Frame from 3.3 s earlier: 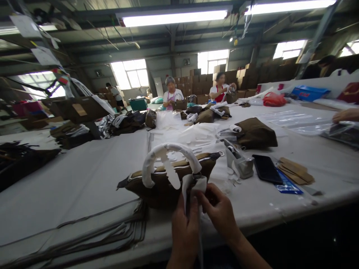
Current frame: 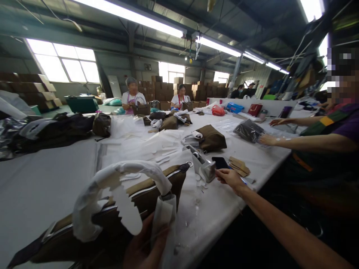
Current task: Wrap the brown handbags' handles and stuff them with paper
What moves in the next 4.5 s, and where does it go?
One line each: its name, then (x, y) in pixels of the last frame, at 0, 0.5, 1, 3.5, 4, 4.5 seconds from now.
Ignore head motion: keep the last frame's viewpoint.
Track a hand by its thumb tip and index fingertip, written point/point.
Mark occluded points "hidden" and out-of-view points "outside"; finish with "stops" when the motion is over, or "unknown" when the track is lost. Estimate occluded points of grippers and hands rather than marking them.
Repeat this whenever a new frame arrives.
white wrapping paper sheet: (164, 228) (163, 246) (162, 250) hidden hidden (161, 252)
right hand: (213, 170)/(215, 174) (174, 220)/(175, 228) (167, 208)/(179, 213) (208, 153)/(206, 161) (217, 169)/(216, 171) (215, 184)/(215, 184)

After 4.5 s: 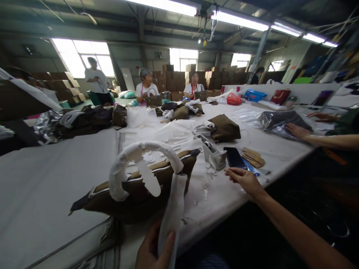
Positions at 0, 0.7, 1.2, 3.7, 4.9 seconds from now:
white wrapping paper sheet: (173, 217) (171, 222) (174, 229) (197, 205) (197, 205)
brown cardboard hang tag: hidden hidden hidden (239, 185) outside
left hand: (174, 228)/(168, 221) (175, 238)/(174, 225) (174, 239)/(171, 218) (197, 223)/(194, 210) (116, 232)/(120, 220)
right hand: (225, 169)/(224, 170) (174, 231)/(179, 233) (187, 223)/(187, 224) (234, 176)/(227, 178) (170, 220)/(167, 225)

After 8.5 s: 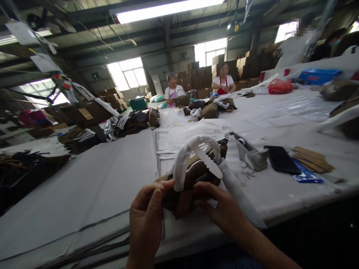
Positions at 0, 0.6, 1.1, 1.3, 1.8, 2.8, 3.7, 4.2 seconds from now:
brown cardboard hang tag: (185, 203) (195, 189) (189, 185) (187, 186) (188, 187) (187, 183) (185, 188) (185, 186)
left hand: (159, 189)/(161, 188) (176, 197)/(179, 193) (179, 198)/(182, 189) (179, 196)/(179, 189) (187, 196)/(192, 191) (185, 197)/(189, 197) stops
right hand: (196, 199)/(194, 187) (201, 197)/(196, 194) (189, 188)/(187, 186) (190, 187)/(188, 186) (194, 191)/(198, 187) (195, 193)/(195, 191) (196, 194)/(193, 198) (193, 194)/(192, 191)

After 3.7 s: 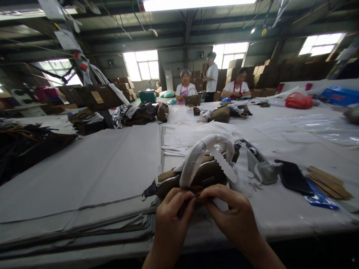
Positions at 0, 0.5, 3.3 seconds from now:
brown handbag with white-wrapped handles: (194, 177) (194, 177) (215, 185)
left hand: (191, 199)/(195, 200) (192, 198)/(195, 198) (197, 156)/(199, 152)
right hand: (204, 196)/(202, 200) (201, 196)/(200, 193) (224, 168)/(221, 155)

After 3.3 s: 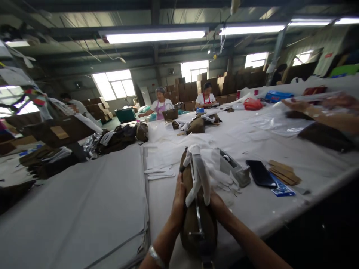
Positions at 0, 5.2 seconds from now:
brown handbag with white-wrapped handles: (197, 209) (199, 132)
left hand: (177, 181)/(180, 174) (153, 158)/(155, 159)
right hand: (202, 188)/(199, 174) (167, 147)/(166, 148)

